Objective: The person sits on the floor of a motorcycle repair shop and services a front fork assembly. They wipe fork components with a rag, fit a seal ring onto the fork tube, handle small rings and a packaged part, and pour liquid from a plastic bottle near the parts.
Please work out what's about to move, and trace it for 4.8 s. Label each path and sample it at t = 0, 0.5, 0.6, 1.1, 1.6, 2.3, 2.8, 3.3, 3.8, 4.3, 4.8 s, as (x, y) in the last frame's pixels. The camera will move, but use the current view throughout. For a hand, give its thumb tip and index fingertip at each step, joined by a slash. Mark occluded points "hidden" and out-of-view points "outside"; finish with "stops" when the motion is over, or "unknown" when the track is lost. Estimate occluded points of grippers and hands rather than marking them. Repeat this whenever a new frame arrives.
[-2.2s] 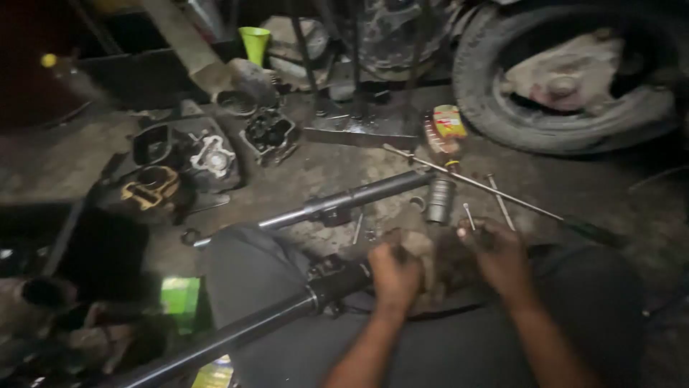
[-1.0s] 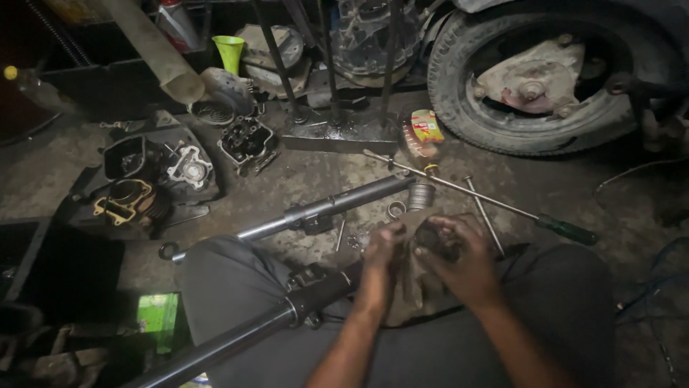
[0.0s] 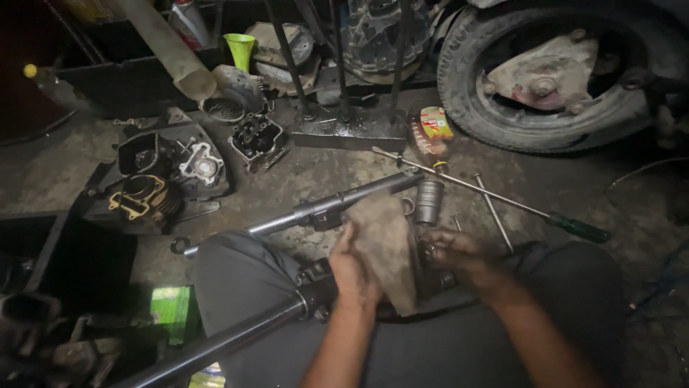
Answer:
dirty brown rag: (385, 250) (408, 264) (413, 273) (422, 283) (432, 264) (444, 256) (425, 270) (433, 282) (424, 279) (427, 283) (432, 279)
black rubber seal ring: (426, 250) (435, 235) (439, 231) (430, 238) (411, 234) (409, 231) (417, 249) (418, 256) (420, 259) (422, 262) (424, 266)
left hand: (350, 221)/(369, 204) (397, 235)/(362, 225) (410, 244)/(365, 224) (407, 233)/(427, 235) (402, 228)/(417, 235) (409, 232)/(417, 236) (417, 234)/(424, 241) (430, 261)/(432, 235) (414, 238)/(420, 250) (428, 243)/(425, 259) (436, 281)/(438, 250)
right hand: (435, 254)/(419, 244) (448, 232)/(436, 224) (450, 229)/(443, 219) (424, 255)/(433, 225) (421, 272)/(431, 229) (490, 219)/(501, 216) (417, 271)/(415, 236) (430, 250)/(431, 264) (427, 250)/(421, 239) (430, 256)/(433, 248) (433, 260)/(430, 260)

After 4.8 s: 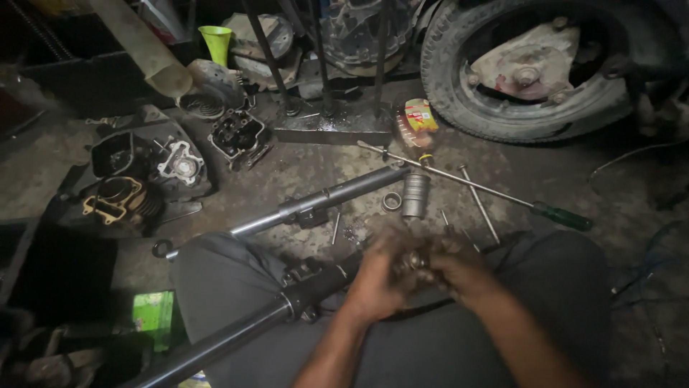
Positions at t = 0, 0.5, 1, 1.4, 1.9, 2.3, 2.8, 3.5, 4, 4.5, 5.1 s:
dirty brown rag: (420, 275) (418, 268) (411, 273) (428, 258) (423, 267) (418, 266) (426, 271) (423, 275) (416, 276) (422, 274) (427, 271)
black rubber seal ring: (411, 262) (396, 249) (394, 255) (408, 244) (401, 254) (405, 256) (406, 256) (414, 245) (414, 245) (414, 244) (413, 238)
left hand: (423, 277)/(424, 246) (408, 245)/(408, 238) (404, 249)/(399, 234) (408, 255)/(415, 227) (421, 256)/(418, 240) (418, 254)/(418, 248) (417, 258)/(415, 236) (415, 259)/(414, 243) (405, 258)/(411, 250) (413, 260)/(410, 253) (419, 253)/(415, 241)
right hand: (420, 255)/(418, 255) (433, 243)/(436, 235) (419, 255)/(408, 247) (443, 240)/(433, 237) (423, 236)/(422, 230) (429, 238)/(425, 233) (425, 235)/(423, 233) (427, 234)/(423, 229) (427, 250)/(422, 239) (425, 238)/(422, 233) (441, 226)/(446, 217)

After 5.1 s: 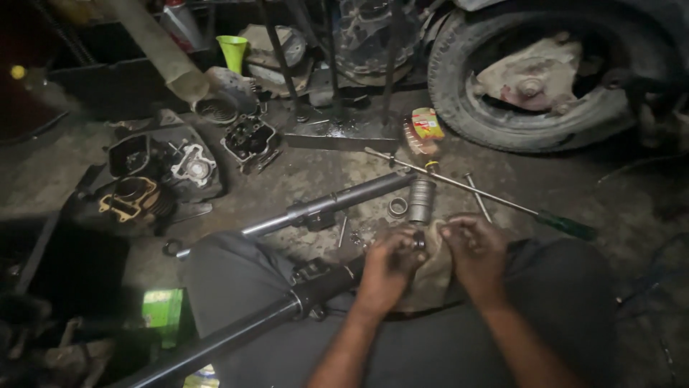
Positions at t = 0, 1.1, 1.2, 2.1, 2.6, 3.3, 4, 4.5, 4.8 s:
dirty brown rag: (431, 275) (424, 284) (424, 284) (427, 277) (437, 272) (332, 288) (163, 359) (447, 227) (463, 203)
black rubber seal ring: (418, 241) (415, 258) (415, 257) (417, 241) (452, 218) (343, 232) (338, 217) (492, 107) (538, 37)
fork leg with steel tube and black housing: (285, 306) (285, 306) (285, 306) (285, 306) (285, 306) (285, 306) (269, 293) (444, 173) (474, 152)
left hand: (423, 257)/(420, 245) (419, 256)/(423, 261) (418, 256)/(424, 260) (415, 243)/(415, 233) (439, 290)/(432, 269) (347, 298)/(329, 250) (181, 322)/(175, 310) (443, 231)/(418, 150) (444, 222)/(448, 134)
right hand: (445, 231)/(449, 222) (428, 247)/(424, 242) (427, 250)/(426, 247) (425, 243)/(422, 232) (453, 222)/(454, 206) (357, 234)/(356, 217) (355, 204)/(337, 193) (507, 162)/(520, 87) (597, 60)/outside

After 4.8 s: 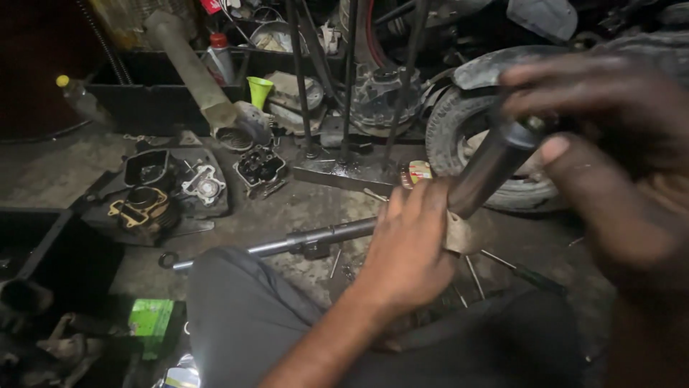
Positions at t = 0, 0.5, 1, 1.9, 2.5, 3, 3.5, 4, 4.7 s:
dirty brown rag: (458, 233) (365, 271) (391, 261) (376, 267) (381, 277) (377, 265) (381, 273) stops
black rubber seal ring: (521, 121) (415, 225) (407, 237) (388, 247) stops
fork leg with steel tube and black housing: (465, 196) (447, 205) (435, 210) (417, 218) (429, 228) (419, 210) (420, 216) stops
grooved metal seal driver cylinder: hidden hidden hidden hidden hidden (431, 241) (447, 237) (451, 233) (471, 228)
left hand: (441, 248)/(450, 178) (357, 287)/(355, 244) (410, 269)/(391, 252) (401, 277)/(376, 248) (406, 279)/(345, 224) (391, 259)/(374, 218) (370, 258)/(372, 223) (377, 259)/(373, 225) (367, 258)/(370, 226)
right hand: (554, 140)/(535, 99) (419, 235)/(420, 203) (412, 246)/(411, 213) (406, 305)/(411, 297) (403, 243)/(415, 223) (406, 245)/(428, 215) (417, 265)/(475, 230) (419, 247)/(481, 213) (411, 265)/(451, 232)

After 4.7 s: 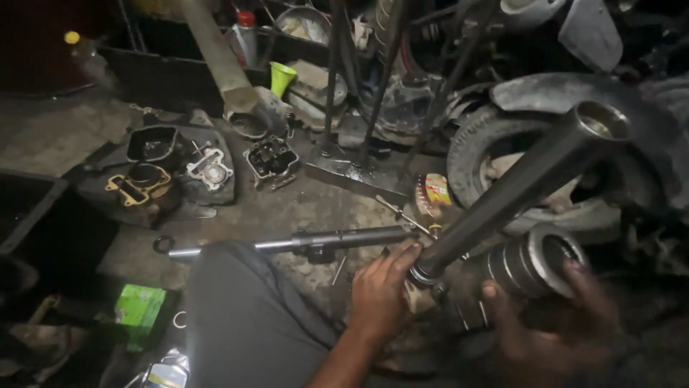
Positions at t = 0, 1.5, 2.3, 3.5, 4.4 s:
grooved metal seal driver cylinder: (525, 267) (494, 285) (525, 254) (485, 304) (485, 285)
left hand: (401, 280)/(413, 248) (434, 286)/(413, 248) (417, 304)/(417, 248) (407, 276)/(408, 234) (424, 298)/(403, 275)
right hand: (457, 298)/(509, 270) (473, 300)/(526, 275) (491, 270)/(538, 245) (470, 328)/(518, 302) (460, 307)/(506, 287)

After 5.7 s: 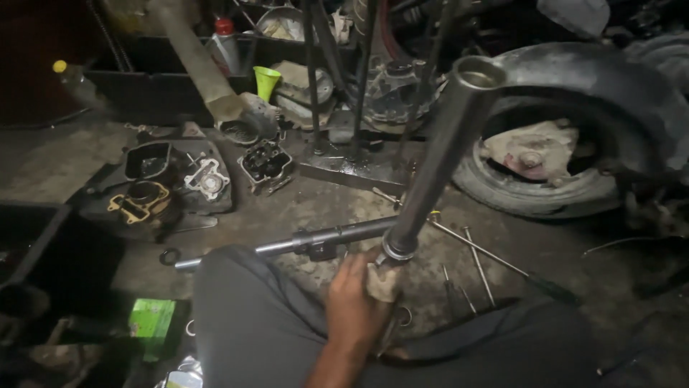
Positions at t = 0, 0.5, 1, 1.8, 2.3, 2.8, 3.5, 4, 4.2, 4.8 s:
dirty brown rag: (382, 282) (376, 274) (389, 283) (436, 268) hidden hidden (422, 233) (388, 243) (409, 257) (373, 275)
fork leg with steel tube and black housing: (415, 213) (383, 204) (403, 213) (450, 183) (403, 177) (391, 180) (410, 198) (401, 208) (419, 217) (416, 227)
left hand: (396, 284)/(380, 249) (386, 263)/(374, 245) (400, 276)/(384, 254) (518, 152)/(491, 126) (434, 56)/(409, 47) (405, 65)/(382, 59) (426, 102)/(403, 108) (459, 145)/(431, 135) (481, 158)/(461, 145) (578, 75)/(562, 48)

